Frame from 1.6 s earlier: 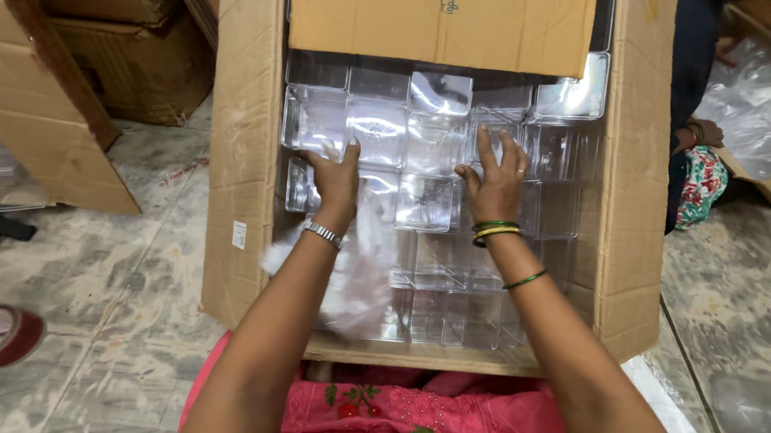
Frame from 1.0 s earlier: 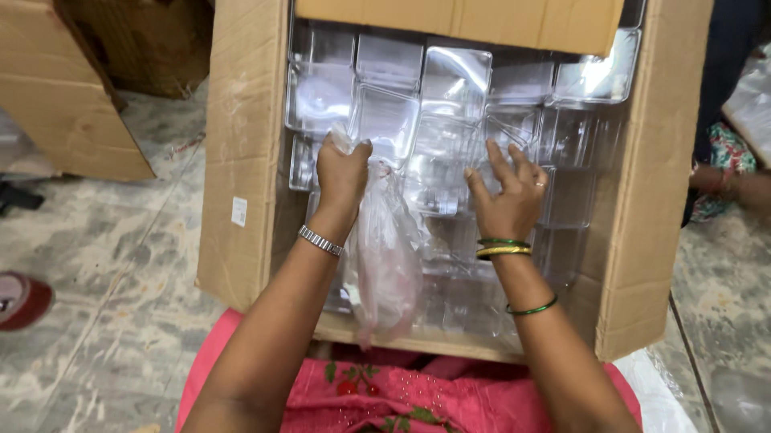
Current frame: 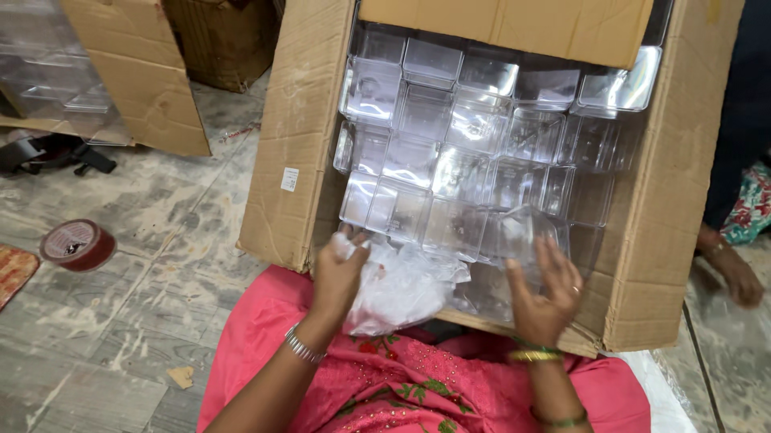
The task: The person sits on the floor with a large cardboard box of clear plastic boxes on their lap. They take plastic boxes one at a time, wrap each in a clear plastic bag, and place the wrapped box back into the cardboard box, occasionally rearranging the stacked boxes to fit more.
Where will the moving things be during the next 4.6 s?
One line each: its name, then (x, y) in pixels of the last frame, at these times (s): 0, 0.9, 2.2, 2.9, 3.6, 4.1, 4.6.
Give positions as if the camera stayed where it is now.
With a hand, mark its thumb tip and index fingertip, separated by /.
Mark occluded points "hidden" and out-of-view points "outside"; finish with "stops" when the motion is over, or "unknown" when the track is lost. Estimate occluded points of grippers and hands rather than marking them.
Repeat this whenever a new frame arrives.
bunch of thin plastic bags: (398, 286) (364, 345) (358, 364) (361, 367) (354, 366) (358, 364) (349, 362)
clear plastic box: hidden (397, 279) (451, 349) (442, 343) (439, 347) (429, 339) (434, 337)
clear plastic lid: (524, 238) (463, 318) (498, 356) (472, 349) (464, 354) (466, 344) (461, 338)
left hand: (367, 244)/(358, 220) (400, 300)/(389, 248) (434, 365)/(431, 294) (428, 339)/(436, 287) (424, 332)/(430, 282) (413, 331)/(440, 281) (420, 320)/(434, 274)
right hand: (510, 262)/(539, 237) (480, 369)/(494, 354) (476, 391)/(515, 300) (461, 375)/(482, 296) (447, 380)/(471, 293) (450, 364)/(488, 286) (445, 369)/(473, 283)

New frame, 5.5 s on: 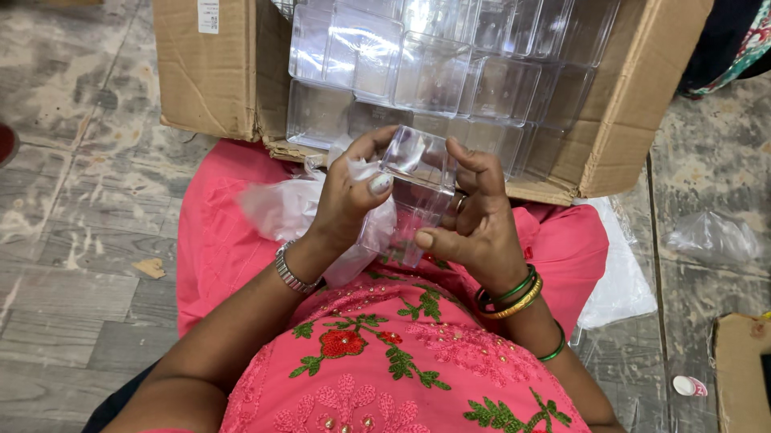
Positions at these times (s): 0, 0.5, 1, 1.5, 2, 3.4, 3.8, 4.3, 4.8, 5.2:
bunch of thin plastic bags: (323, 223) (320, 223) (315, 220) (320, 219) (346, 218) (355, 226) (353, 226) (352, 230) (346, 233) (356, 240)
clear plastic box: (416, 190) (409, 186) (415, 180) (419, 135) (417, 147) stops
clear plastic lid: (440, 195) (432, 189) (422, 201) hidden hidden hidden hidden hidden hidden hidden
clear plastic bag: hidden hidden hidden hidden hidden hidden hidden hidden (403, 229) (414, 218)
left hand: (392, 175)/(402, 128) (395, 175)/(404, 130) (400, 188)/(398, 156) (375, 172)/(380, 125) (382, 158)/(385, 124) (401, 176)/(388, 162) (389, 175)/(381, 161) (373, 163)/(375, 162) (394, 189)/(394, 175) (371, 174)/(375, 190)
right hand: (418, 239)/(450, 141) (420, 223)/(443, 130) (431, 198)/(455, 124) (426, 142)/(452, 100) (383, 223)/(376, 201) (414, 186)/(416, 179) (445, 182)/(437, 186) (417, 195)/(414, 191) (455, 191)/(441, 200) (484, 167)/(466, 183)

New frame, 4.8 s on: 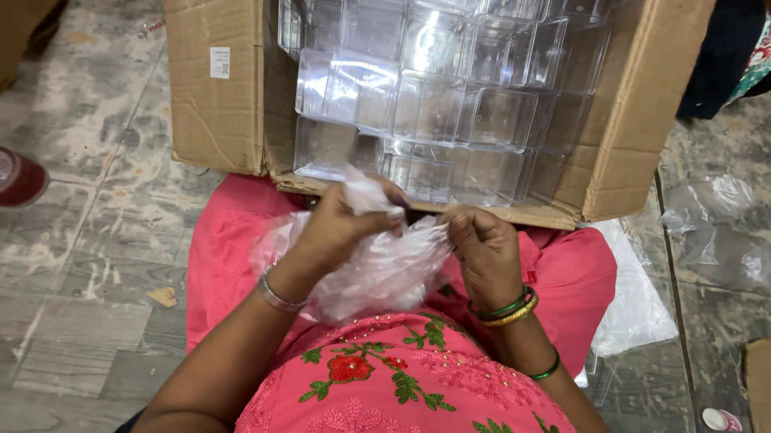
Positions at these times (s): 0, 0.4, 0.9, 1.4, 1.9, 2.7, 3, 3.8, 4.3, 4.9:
bunch of thin plastic bags: (349, 262) (360, 268) (344, 258) (344, 239) (337, 248) (369, 256) (369, 248) (357, 239) (369, 252) (366, 205)
clear plastic box: (419, 174) (419, 174) (419, 174) (419, 199) (437, 248) (555, 254) (669, 319) hidden hidden hidden
clear plastic bag: (404, 259) (413, 248) (405, 252) (410, 239) (427, 269) (547, 248) (675, 328) (647, 338) stops
clear plastic bag: hidden hidden hidden hidden hidden hidden hidden hidden (417, 205) (429, 133)
left hand: (396, 217)/(396, 204) (374, 203)/(377, 218) (381, 208)/(383, 191) (380, 172)/(374, 165) (396, 190)/(391, 212) (406, 202)/(396, 184) (391, 186)/(392, 166) (384, 170)/(378, 162) (388, 171)/(394, 170) (390, 103)/(381, 104)
right hand: (457, 217)/(444, 226) (484, 194)/(467, 210) (444, 198)/(449, 168) (468, 189)/(462, 182) (478, 192)/(442, 183) (559, 234)/(541, 227) (692, 314)/(715, 313) (425, 177)/(433, 165) (459, 179)/(453, 186) (467, 89)/(479, 66)

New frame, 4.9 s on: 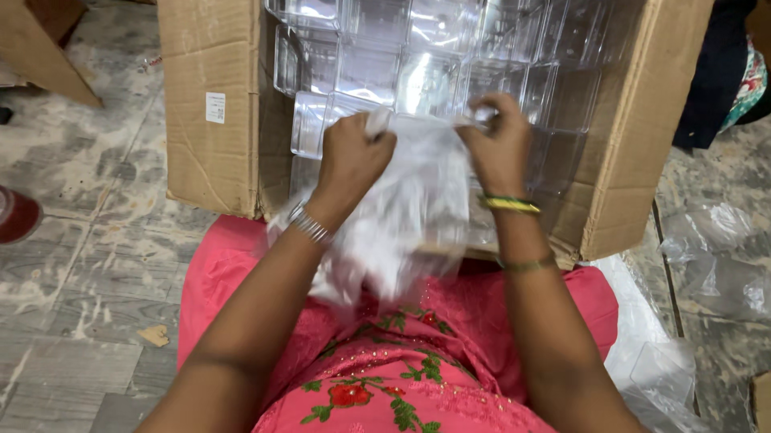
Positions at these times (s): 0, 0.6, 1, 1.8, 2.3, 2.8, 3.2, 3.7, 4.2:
bunch of thin plastic bags: (361, 241) (341, 250) (343, 288) (338, 297) (314, 293) (291, 289) (292, 261) (364, 284) (367, 297)
clear plastic bag: (422, 186) (408, 180) (452, 234) (664, 355) (652, 368) stops
clear plastic box: hidden (440, 170) (462, 232) (662, 352) hidden hidden hidden hidden hidden
clear plastic bag: hidden hidden hidden hidden hidden hidden hidden (405, 265) (421, 267)
left hand: (385, 140)/(377, 140) (402, 138)/(395, 134) (387, 205)/(398, 203) (364, 228)/(368, 203) (331, 216)/(348, 188) (320, 219)/(321, 193) (404, 219)/(401, 187) (380, 221)/(379, 210) (397, 232)/(403, 247)
right hand: (461, 126)/(473, 105) (477, 174)/(475, 147) (462, 214)/(441, 188) (692, 345)/(736, 358) (609, 201)/(610, 189) (393, 187)/(408, 122) (427, 227)/(431, 198) (436, 231)/(432, 230) (483, 228)/(467, 242)

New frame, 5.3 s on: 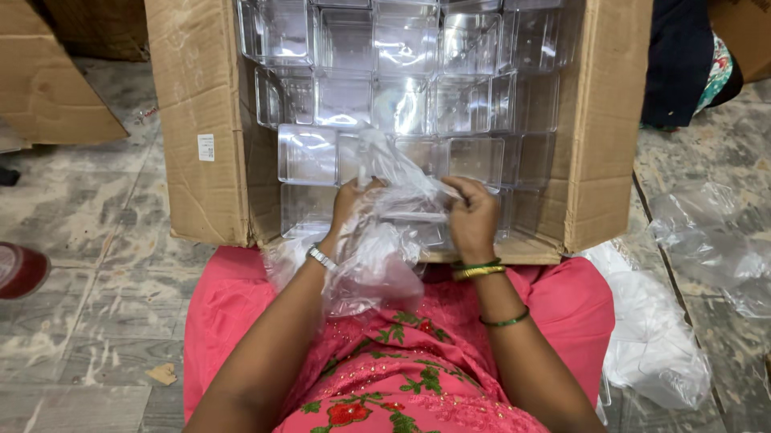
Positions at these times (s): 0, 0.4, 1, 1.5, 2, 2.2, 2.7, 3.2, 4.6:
bunch of thin plastic bags: (355, 265) (343, 283) (330, 304) (287, 274) (293, 214) (331, 177) (336, 162) (325, 164) (302, 237)
clear plastic bag: (404, 192) (433, 238) (439, 332) (672, 297) (683, 382) stops
clear plastic box: (416, 223) (444, 247) (449, 336) (662, 301) hidden hidden hidden hidden hidden
clear plastic box: hidden hidden hidden (281, 28) (281, 28) (281, 28) (301, 22) (296, 22) (278, 24)
clear plastic box: hidden hidden hidden (407, 41) (407, 41) (407, 41) (404, 33) (372, 39) (348, 31)
left hand: (388, 177)/(392, 184) (393, 215)/(403, 217) (425, 264)/(424, 249) (296, 168)/(293, 166) (316, 77)/(282, 54) (276, 31)/(270, 34) (303, 13)/(296, 17) (294, 13)/(281, 19) (304, 169)/(289, 161)
right hand: (451, 194)/(441, 173) (451, 223)/(430, 203) (448, 306)/(423, 278) (658, 300)/(693, 303) (534, 150)/(536, 141) (432, 74)/(461, 47) (396, 23)/outside (373, 27)/(389, 16) (451, 165)/(464, 154)

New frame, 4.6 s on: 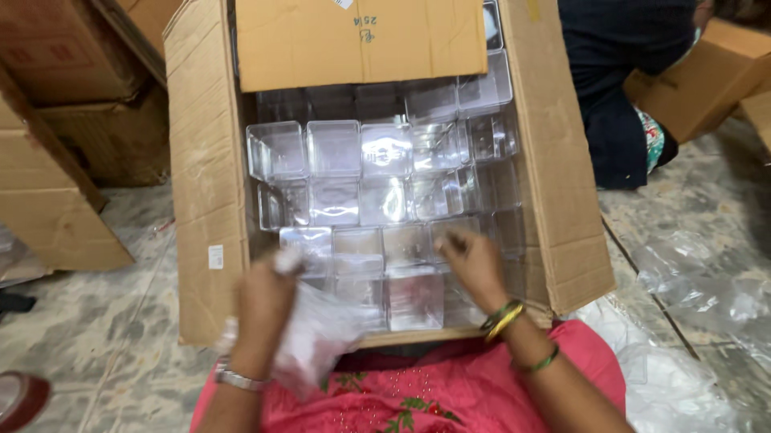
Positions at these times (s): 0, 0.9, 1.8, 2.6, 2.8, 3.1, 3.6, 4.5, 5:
bunch of thin plastic bags: (304, 331) (278, 304) (324, 345) (323, 401) (323, 406) (327, 405) (342, 399) (315, 413) (318, 416)
clear plastic box: (416, 298) (416, 298) (420, 352) (409, 343) (410, 344) (418, 349) (428, 346) (398, 339) (406, 362)
large open cardboard box: (385, 174) (379, 183) (378, 200) stops
left hand: (303, 264)/(288, 258) (254, 233)/(228, 211) (425, 365)/(406, 301) (406, 347)/(396, 300) (392, 336)/(396, 304) (409, 345)/(412, 318) (394, 328)/(403, 325) (382, 344)/(377, 304) (387, 346)/(392, 314)
right hand: (438, 244)/(448, 232) (465, 142)/(490, 124) (500, 397)/(487, 397) outside/(608, 403) outside (660, 398)/(664, 400) (498, 256)/(512, 241) (428, 381)/(428, 331) (421, 426)/(437, 304)

